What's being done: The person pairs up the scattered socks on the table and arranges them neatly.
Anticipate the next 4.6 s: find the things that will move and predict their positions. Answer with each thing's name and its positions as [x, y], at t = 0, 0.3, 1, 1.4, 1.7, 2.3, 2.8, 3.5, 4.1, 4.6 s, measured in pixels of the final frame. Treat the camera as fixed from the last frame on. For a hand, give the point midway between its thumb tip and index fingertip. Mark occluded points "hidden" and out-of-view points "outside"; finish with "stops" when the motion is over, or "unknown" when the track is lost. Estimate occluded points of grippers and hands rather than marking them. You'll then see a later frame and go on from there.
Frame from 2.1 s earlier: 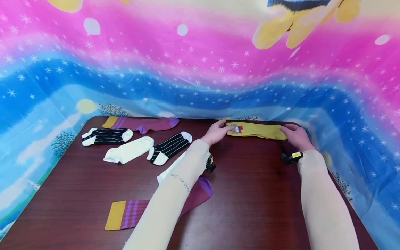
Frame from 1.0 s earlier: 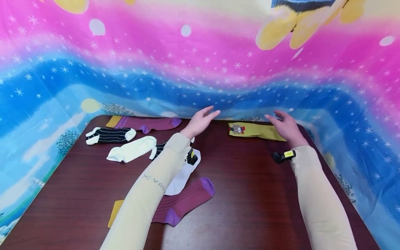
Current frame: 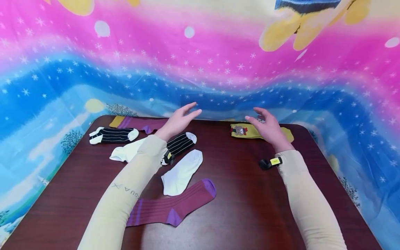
purple sock with mustard cuff: [146, 125] [146, 125] [146, 125] [146, 125] [146, 125] [146, 125] [146, 125] [147, 122] [155, 127] [155, 128]
left hand: [200, 106] [196, 111] [173, 113] [155, 114] [147, 110] [138, 113] [137, 115] [133, 124] [138, 129] [136, 128]
right hand: [253, 112] [246, 115] [224, 122] [212, 126] [206, 124] [192, 120] [182, 123] [179, 131] [181, 132] [183, 131]

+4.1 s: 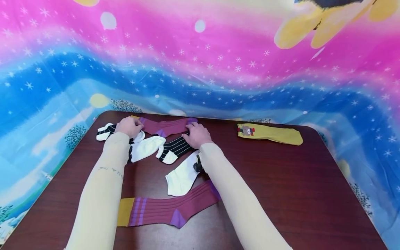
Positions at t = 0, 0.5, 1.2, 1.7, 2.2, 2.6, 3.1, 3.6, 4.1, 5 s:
purple sock with mustard cuff: [162, 127] [162, 128] [160, 128] [161, 129] [161, 130] [161, 129] [161, 128] [165, 124] [171, 125] [184, 125]
left hand: [143, 126] [140, 125] [135, 126] [136, 125] [138, 128] [136, 124] [135, 114] [139, 111] [146, 108] [160, 107]
right hand: [186, 130] [189, 130] [193, 128] [196, 127] [196, 125] [196, 130] [196, 126] [196, 120] [196, 117] [213, 117]

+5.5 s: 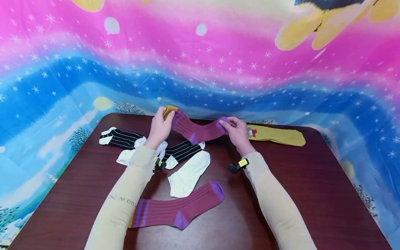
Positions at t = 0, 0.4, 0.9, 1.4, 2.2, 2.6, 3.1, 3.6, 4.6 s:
purple sock with mustard cuff: [195, 131] [199, 134] [207, 135] [215, 134] [225, 135] [235, 135] [243, 140] [251, 142] [267, 148]
left hand: [173, 112] [179, 114] [182, 115] [185, 114] [193, 117] [200, 123] [208, 127] [216, 130] [230, 139]
right hand: [223, 120] [229, 120] [241, 121] [253, 123] [268, 126] [278, 128] [288, 130] [296, 132] [313, 136]

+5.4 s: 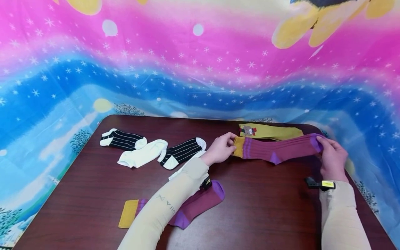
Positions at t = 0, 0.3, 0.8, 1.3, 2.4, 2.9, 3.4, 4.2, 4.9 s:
left hand: [239, 143] [240, 142] [241, 142] [241, 148] [246, 150] [245, 147] [245, 145] [241, 139] [236, 132]
right hand: [321, 136] [323, 138] [318, 145] [317, 150] [320, 149] [319, 148] [319, 147] [311, 137] [300, 128]

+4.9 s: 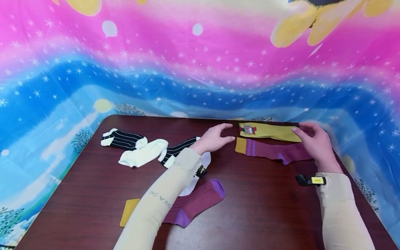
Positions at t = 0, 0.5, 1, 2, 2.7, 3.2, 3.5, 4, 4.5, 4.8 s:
left hand: [236, 131] [228, 129] [221, 127] [208, 132] unknown
right hand: [300, 126] [291, 123] [277, 121] unknown

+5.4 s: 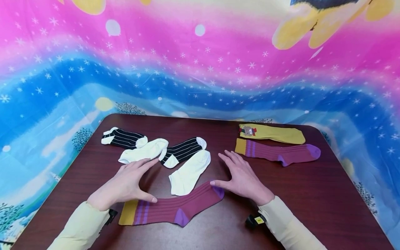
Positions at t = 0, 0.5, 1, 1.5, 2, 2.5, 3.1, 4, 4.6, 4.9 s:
purple sock with mustard cuff: [177, 208] [177, 208] [177, 209] [177, 208] [177, 208] [178, 207] [181, 204] [195, 177] [201, 167] [204, 164]
left hand: [160, 181] [151, 199] [146, 204] [146, 204] [146, 205] [147, 203] [146, 199] [164, 175] [175, 157] [179, 152]
right hand: [217, 169] [218, 180] [218, 188] [217, 189] [216, 190] [219, 190] [223, 189] [239, 172] [246, 165] [249, 163]

